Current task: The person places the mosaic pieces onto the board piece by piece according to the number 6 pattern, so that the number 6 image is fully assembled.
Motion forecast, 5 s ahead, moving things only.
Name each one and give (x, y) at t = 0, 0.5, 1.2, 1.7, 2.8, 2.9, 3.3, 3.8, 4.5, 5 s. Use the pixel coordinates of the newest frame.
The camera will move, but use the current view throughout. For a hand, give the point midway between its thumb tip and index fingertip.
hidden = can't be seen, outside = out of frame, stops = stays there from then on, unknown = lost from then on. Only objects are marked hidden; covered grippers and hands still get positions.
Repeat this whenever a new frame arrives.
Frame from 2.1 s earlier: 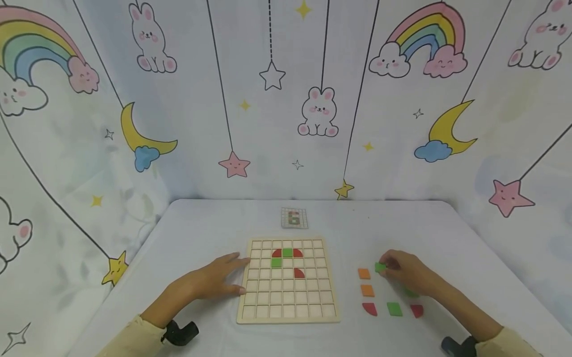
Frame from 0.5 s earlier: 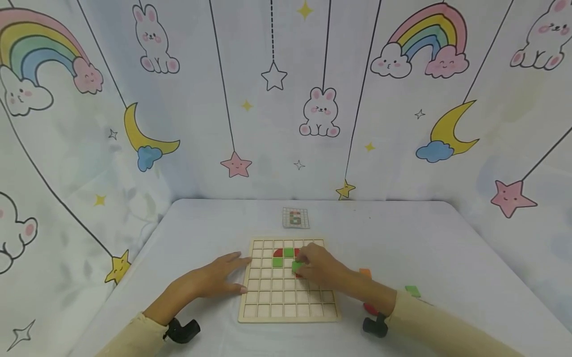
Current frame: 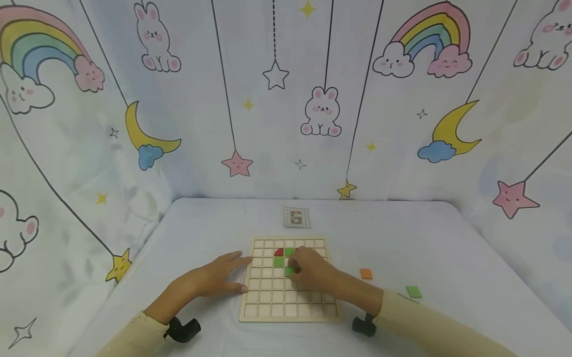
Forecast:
orange square tile: (366, 274) (366, 274) (366, 274) (366, 274) (366, 273) (367, 271) (360, 268) (343, 261) (299, 266) (282, 270)
right hand: (292, 274) (291, 275) (305, 263) (347, 255) (368, 276) (368, 275) (362, 271) (343, 263) (298, 267) (283, 272)

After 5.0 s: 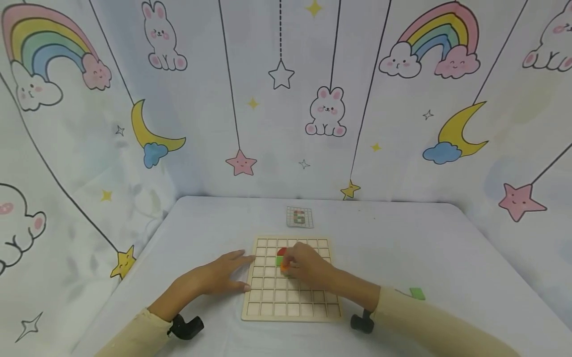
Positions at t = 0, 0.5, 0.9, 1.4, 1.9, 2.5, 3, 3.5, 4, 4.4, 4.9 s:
green square tile: (416, 294) (416, 294) (416, 294) (416, 294) (416, 294) (416, 294) (418, 293) (418, 292) (413, 288) (384, 274) (333, 272)
right hand: (286, 272) (282, 276) (283, 276) (308, 267) (365, 256) (410, 283) (419, 295) (422, 296) (415, 290) (385, 276) (335, 276)

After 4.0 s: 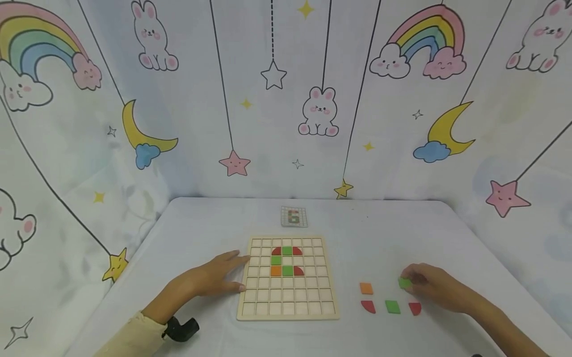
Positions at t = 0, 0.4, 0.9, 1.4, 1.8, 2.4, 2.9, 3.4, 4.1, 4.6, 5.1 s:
green square tile: (405, 284) (376, 270) (327, 270) (304, 279) (299, 282) stops
orange square tile: (366, 288) (366, 288) (366, 288) (366, 288) (366, 288) (366, 288) (366, 288) (366, 288) (365, 284) (348, 270) (315, 266)
right hand: (407, 286) (378, 273) (329, 274) (304, 282) (301, 285) (310, 283) (343, 269) (364, 285) (367, 286) (350, 273) (315, 269)

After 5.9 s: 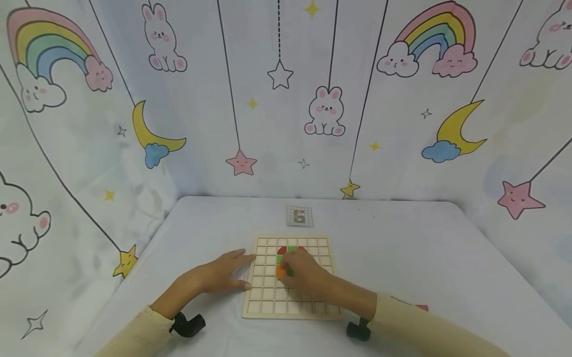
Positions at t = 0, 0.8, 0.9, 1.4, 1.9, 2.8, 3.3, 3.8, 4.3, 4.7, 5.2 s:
red quarter-circle tile: (423, 307) (423, 307) (423, 307) (423, 307) (423, 307) (421, 307) (399, 288) (338, 284) (309, 292) stops
right hand: (283, 277) (283, 288) (284, 288) (334, 271) (400, 279) (423, 312) (398, 295) (337, 289) (308, 300) stops

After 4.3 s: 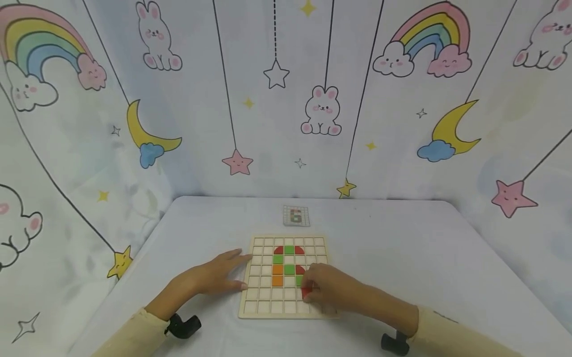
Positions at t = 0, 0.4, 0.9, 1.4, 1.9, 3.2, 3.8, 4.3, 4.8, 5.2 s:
green square tile: (395, 306) (395, 306) (395, 306) (395, 306) (395, 306) (395, 306) (395, 307) (394, 300) (374, 283) (344, 274)
right hand: (304, 299) (306, 300) (304, 298) (304, 298) (303, 298) (399, 306) (399, 309) (398, 304) (377, 285) (348, 276)

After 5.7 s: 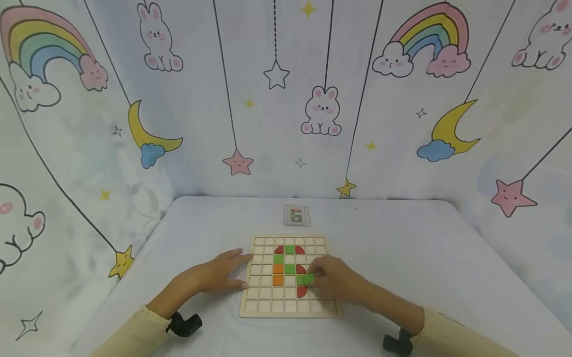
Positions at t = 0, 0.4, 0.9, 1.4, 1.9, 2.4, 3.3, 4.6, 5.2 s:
green square tile: (308, 280) (293, 287) (289, 290) stops
red quarter-circle tile: (370, 304) (370, 304) (370, 304) (370, 304) (370, 304) (370, 304) (370, 304) (355, 288) (311, 281)
right hand: (312, 282) (294, 293) (291, 295) (292, 297) (290, 295) (296, 297) (367, 295) (355, 293) (311, 287)

